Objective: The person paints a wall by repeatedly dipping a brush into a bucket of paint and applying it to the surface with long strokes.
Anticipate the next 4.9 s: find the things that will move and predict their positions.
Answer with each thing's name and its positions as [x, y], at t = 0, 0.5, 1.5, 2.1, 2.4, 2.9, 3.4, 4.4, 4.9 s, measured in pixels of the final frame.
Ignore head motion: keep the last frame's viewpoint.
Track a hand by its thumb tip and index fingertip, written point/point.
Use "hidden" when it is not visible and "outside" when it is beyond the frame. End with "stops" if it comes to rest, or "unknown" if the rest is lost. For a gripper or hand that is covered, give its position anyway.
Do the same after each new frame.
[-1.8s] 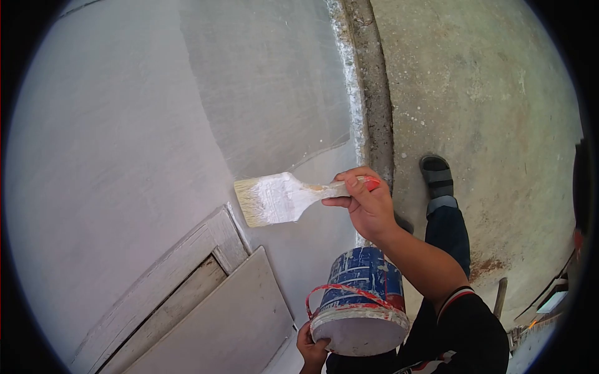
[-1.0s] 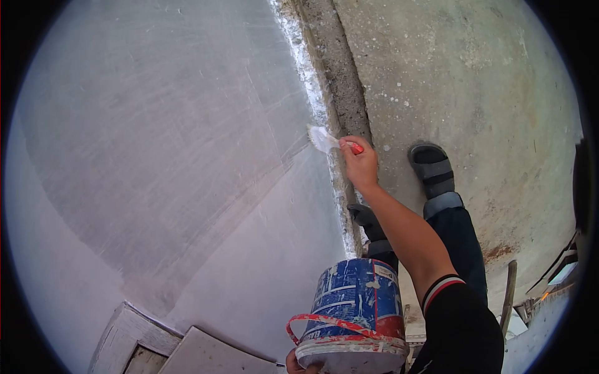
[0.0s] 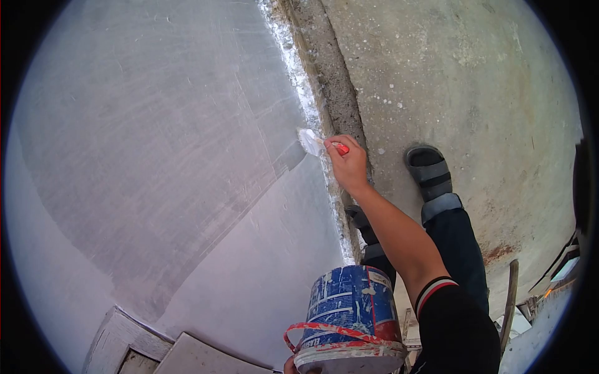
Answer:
wide paintbrush with red-tipped handle: [320, 145] [317, 145] [236, 281] [212, 306] [223, 294] [298, 200] [328, 159] [321, 188] [302, 189]
blue paint bucket with red handle: [351, 322] [354, 319] [331, 361] [322, 368] [322, 366] [345, 328] [352, 321] [353, 329] [346, 352]
left hand: [315, 368]/[292, 353] [319, 366]/[298, 350] outside/[287, 370] outside outside [310, 372]/[296, 356] [317, 366]/[301, 350] outside/[298, 355] outside/[290, 371]
right hand: [328, 145]/[330, 143] [324, 156]/[325, 151] [267, 287]/[264, 276] [250, 312]/[244, 301] [263, 300]/[257, 288] [328, 185]/[323, 183] [341, 164]/[341, 162] [344, 187]/[339, 186] [315, 194]/[317, 188]

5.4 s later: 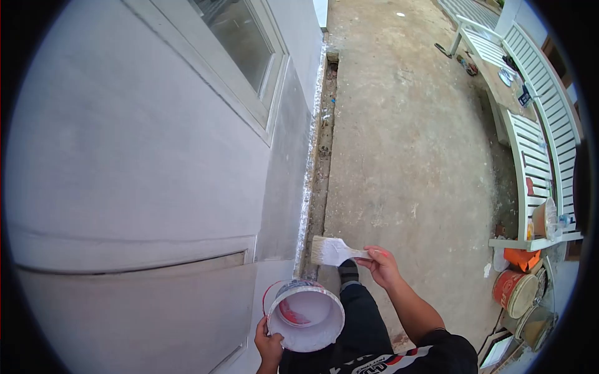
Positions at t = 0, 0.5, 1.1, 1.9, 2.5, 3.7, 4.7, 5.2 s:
wide paintbrush with red-tipped handle: [346, 252] outside outside [360, 302] [368, 283] outside [241, 368] outside
blue paint bucket with red handle: [305, 315] [309, 347] outside [356, 328] [366, 314] outside outside outside
left hand: [279, 335]/[268, 316] [277, 362]/[263, 343] outside [309, 349]/[294, 348] [322, 341]/[305, 342] outside outside outside
right hand: [372, 251]/[365, 249] [379, 373]/[375, 362] outside [371, 300]/[370, 289] [376, 279]/[374, 265] outside [270, 373]/[256, 371] outside/[282, 373]

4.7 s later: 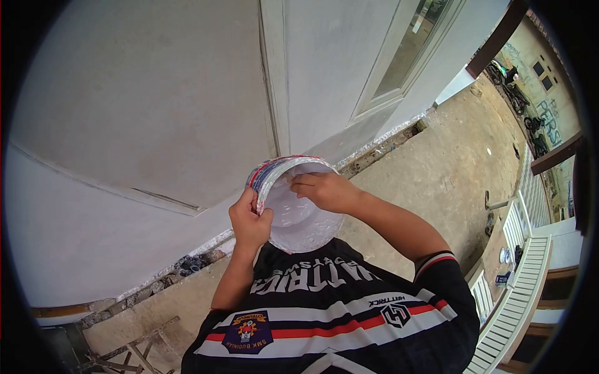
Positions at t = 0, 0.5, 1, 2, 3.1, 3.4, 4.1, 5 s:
wide paintbrush with red-tipped handle: [290, 181] [288, 210] [293, 193] [291, 202] [288, 205] [287, 195] [354, 154] [380, 152]
left hand: [263, 208]/[255, 208] [264, 210]/[255, 212] [259, 209]/[250, 210] [260, 210]/[252, 210] [261, 219]/[253, 221] [258, 217]/[249, 218] [257, 209]/[248, 210] [264, 210]/[254, 211]
right hand: [302, 197]/[297, 189] [298, 215]/[295, 210] [302, 204]/[299, 199] [298, 206]/[297, 201] [294, 207]/[294, 203] [301, 194]/[300, 189] [434, 162]/[422, 146] [461, 164]/[445, 145]

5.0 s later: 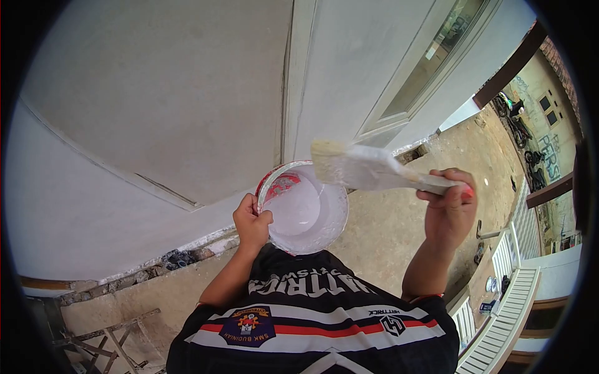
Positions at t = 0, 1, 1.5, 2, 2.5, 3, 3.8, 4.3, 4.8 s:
wide paintbrush with red-tipped handle: [388, 172] [334, 213] [332, 215] [334, 211] [323, 212] [321, 204] [352, 193] [358, 193] [357, 195]
blue paint bucket with red handle: [301, 207] [292, 207] [293, 207] [291, 204] [282, 204] [278, 199] [299, 193] stops
left hand: [267, 214]/[257, 213] [259, 216]/[252, 213] [260, 214]/[251, 212] [258, 208]/[250, 207] [248, 204]/[240, 200] [243, 199]/[235, 194] [265, 194]/[260, 188] stops
right hand: [459, 189]/[447, 172] [353, 218]/[348, 212] [350, 219]/[347, 215] [361, 212]/[355, 209] [348, 212]/[343, 210] [348, 212]/[343, 209] [360, 194]/[360, 193] [367, 198]/[367, 197] [370, 196]/[369, 196]

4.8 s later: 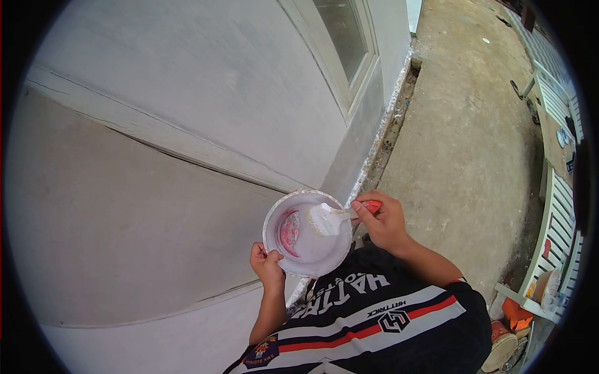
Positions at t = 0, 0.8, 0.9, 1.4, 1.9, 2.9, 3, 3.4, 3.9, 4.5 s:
wide paintbrush with red-tipped handle: [341, 216] [340, 191] [334, 176] [231, 92] [255, 103] [332, 181] [328, 180] [298, 148] [205, 67] [323, 168]
blue paint bucket with red handle: [307, 233] [298, 246] [294, 247] [285, 255] [287, 257] [288, 252] [286, 254] [281, 256] [279, 249] [293, 243]
left hand: [278, 253]/[268, 254] [272, 267]/[262, 267] [269, 270]/[260, 270] [265, 277]/[255, 279] [262, 276]/[252, 274] [261, 270]/[253, 266] [258, 273]/[250, 269] [254, 274]/[246, 271] [254, 270]/[246, 268] [269, 267]/[260, 261]
right hand: [354, 207]/[355, 206] [376, 181]/[367, 181] [368, 172]/[359, 172] [293, 84]/[273, 81] [297, 105]/[286, 104] [341, 184]/[340, 184] [335, 183]/[334, 182] [316, 149]/[311, 148] [259, 58]/[245, 62] [345, 168]/[339, 168]

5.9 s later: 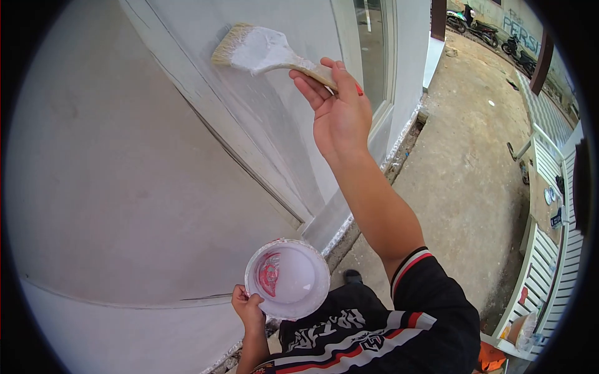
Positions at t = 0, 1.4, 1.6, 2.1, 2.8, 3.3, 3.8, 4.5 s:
wide paintbrush with red-tipped handle: [285, 59] [245, 38] [251, 68] [285, 111] [312, 173] [316, 164] [268, 59] [312, 184]
blue paint bucket with red handle: [286, 279] [267, 280] [265, 280] [266, 275] [279, 274] [290, 277] [290, 280] [299, 279]
left hand: [260, 297]/[249, 296] [242, 289]/[233, 289] [240, 288]/[230, 289] [240, 288]/[230, 286] [252, 290]/[242, 289] [264, 297]/[255, 296] [265, 301]/[255, 300] [273, 296]/[264, 293]
right hand: [344, 67]/[323, 65] [299, 43]/[290, 45] [304, 79]/[295, 79] [318, 129]/[309, 131] [330, 185]/[329, 190] [337, 159]/[333, 168] [316, 72]/[303, 80] [325, 195]/[330, 200]

